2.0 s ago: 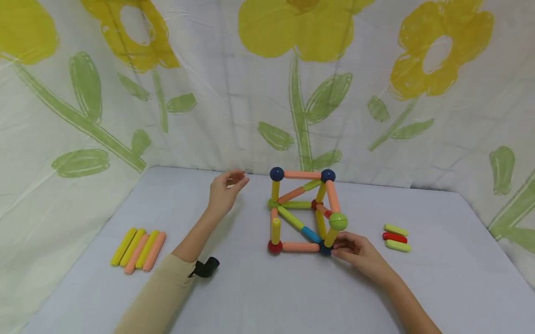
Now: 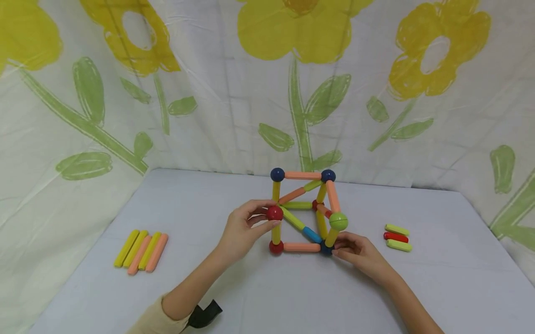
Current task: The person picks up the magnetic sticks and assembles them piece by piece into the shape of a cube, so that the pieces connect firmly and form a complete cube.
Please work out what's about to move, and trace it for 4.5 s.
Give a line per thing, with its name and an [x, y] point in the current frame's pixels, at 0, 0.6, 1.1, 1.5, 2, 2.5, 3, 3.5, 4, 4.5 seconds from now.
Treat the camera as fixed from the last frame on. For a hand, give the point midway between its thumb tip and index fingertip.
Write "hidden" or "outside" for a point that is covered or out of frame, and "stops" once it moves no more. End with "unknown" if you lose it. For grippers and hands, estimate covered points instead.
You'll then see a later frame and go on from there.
long pink magnetic stick: [157, 252] [157, 252] [157, 253] [158, 253] [181, 259] [224, 226] [264, 192] [278, 196] stops
left hand: [273, 214] [268, 217] [190, 225] [163, 236] [187, 253] [220, 213] [255, 182] [271, 186] [253, 195] [187, 223]

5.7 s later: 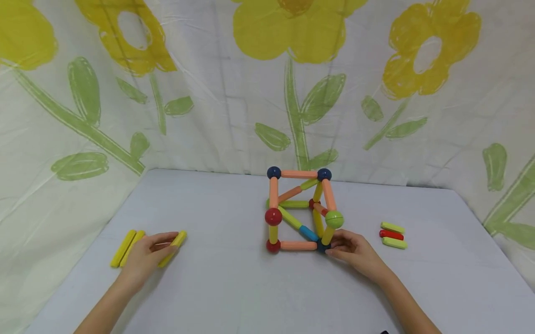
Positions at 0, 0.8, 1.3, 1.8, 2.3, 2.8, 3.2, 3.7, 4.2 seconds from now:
long yellow magnetic stick: [172, 250] [261, 190] [284, 191] [303, 205] [306, 216] stops
left hand: [174, 240] [255, 183] [282, 188] [301, 207] [304, 219] [302, 217] [240, 204] [136, 225] [128, 239]
right hand: [325, 246] [325, 246] [325, 246] [325, 246] [324, 245] [325, 245] [337, 239] [391, 220] [392, 226]

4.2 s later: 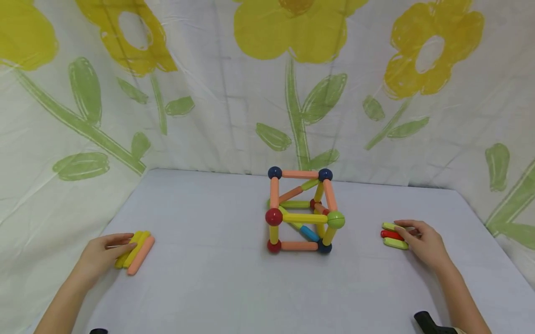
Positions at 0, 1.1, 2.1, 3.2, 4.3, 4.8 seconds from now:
long yellow magnetic stick: [128, 249] [181, 234] [279, 253] [289, 278] [263, 209] [269, 212]
short lime green magnetic stick: [394, 227] [388, 215] [345, 232] [318, 250] [260, 181] [268, 191]
left hand: [129, 239] [186, 226] [282, 252] [298, 267] [259, 200] [266, 209]
right hand: [393, 227] [386, 215] [343, 233] [322, 243] [332, 221] [334, 221]

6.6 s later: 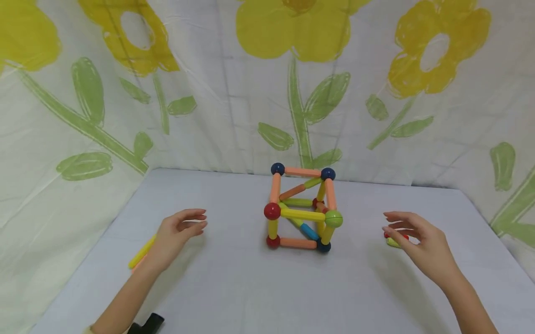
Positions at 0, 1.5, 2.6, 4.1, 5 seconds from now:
long yellow magnetic stick: [143, 252] [155, 248] [262, 219] [294, 238] [285, 188]
short red magnetic stick: [396, 236] [399, 234] [356, 210] [319, 207] [301, 161]
left hand: [201, 217] [161, 237] [264, 218] [300, 229] [287, 182]
right hand: [383, 224] [400, 233] [353, 212] [333, 213] [328, 220]

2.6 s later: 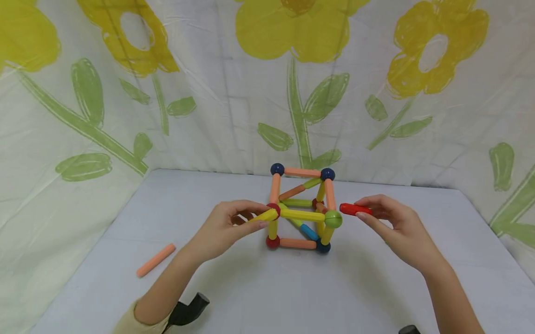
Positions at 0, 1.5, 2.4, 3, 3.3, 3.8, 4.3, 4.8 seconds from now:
long yellow magnetic stick: [262, 219] [294, 239] [285, 188] [293, 188] [297, 191] [295, 193] [294, 197] [291, 199]
short red magnetic stick: [355, 210] [318, 207] [301, 161] [313, 167] [317, 176] stops
left hand: [264, 218] [300, 229] [287, 182] [300, 183] [299, 189] [299, 191] [306, 184] [305, 187]
right hand: [353, 212] [333, 213] [327, 220] [328, 220] [327, 219] [328, 216] [326, 172] [321, 170]

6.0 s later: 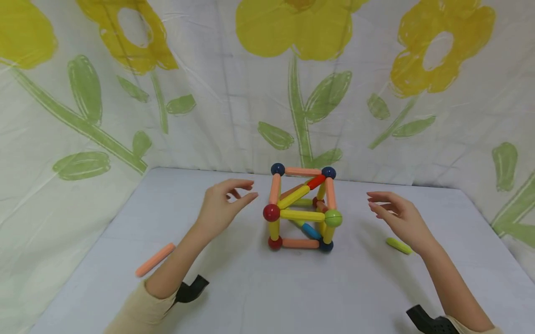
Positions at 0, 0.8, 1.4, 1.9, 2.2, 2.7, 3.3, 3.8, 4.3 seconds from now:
long pink magnetic stick: [155, 260] [159, 257] [172, 249] [220, 243] [249, 243] [286, 247] [296, 256] [296, 263] [296, 260]
short lime green magnetic stick: [399, 246] [398, 246] [394, 243] [373, 230] [362, 226] [342, 234] [330, 246] [320, 237] [319, 234]
left hand: [251, 190] [163, 246] [175, 245] [224, 240] [254, 242] [293, 247] [302, 254] stops
right hand: [366, 200] [396, 245] [391, 241] [369, 230] [357, 229] [336, 238] [323, 248] [331, 229] [329, 220]

